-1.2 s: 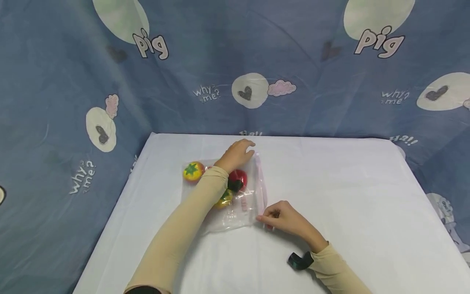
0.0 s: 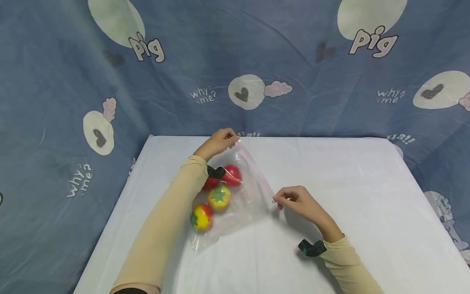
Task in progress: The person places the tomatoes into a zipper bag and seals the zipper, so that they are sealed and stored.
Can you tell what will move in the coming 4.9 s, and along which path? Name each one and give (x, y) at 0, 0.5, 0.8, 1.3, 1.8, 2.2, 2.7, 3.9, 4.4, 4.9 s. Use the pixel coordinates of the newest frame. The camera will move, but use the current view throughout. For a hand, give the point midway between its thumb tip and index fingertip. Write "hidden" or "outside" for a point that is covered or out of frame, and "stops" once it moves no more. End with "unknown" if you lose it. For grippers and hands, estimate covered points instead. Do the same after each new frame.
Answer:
clear zipper bag of tomatoes: (227, 196) (242, 197) (250, 196) (254, 194) stops
left hand: (230, 141) (213, 140) (207, 146) (204, 150) (207, 148) (211, 148) (214, 148) (219, 150) (219, 149) (214, 149)
right hand: (267, 201) (283, 168) (288, 155) (287, 148) (288, 148) (283, 136) (236, 138) (221, 150) (224, 150) (234, 152)

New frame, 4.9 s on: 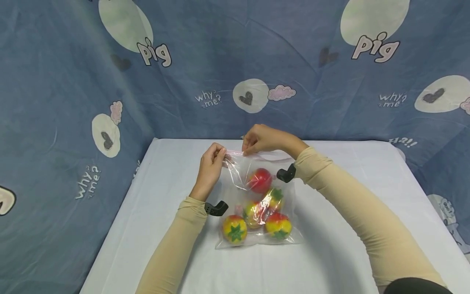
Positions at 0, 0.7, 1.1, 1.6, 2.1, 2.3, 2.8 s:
clear zipper bag of tomatoes: (259, 198) (258, 198) (258, 198) (258, 199) (258, 202) (259, 203) (259, 209)
left hand: (219, 151) (210, 151) (211, 152) (209, 153) (212, 155) (213, 157) (215, 163)
right hand: (239, 155) (264, 155) (275, 156) (289, 157) (290, 160) (288, 160) (286, 164)

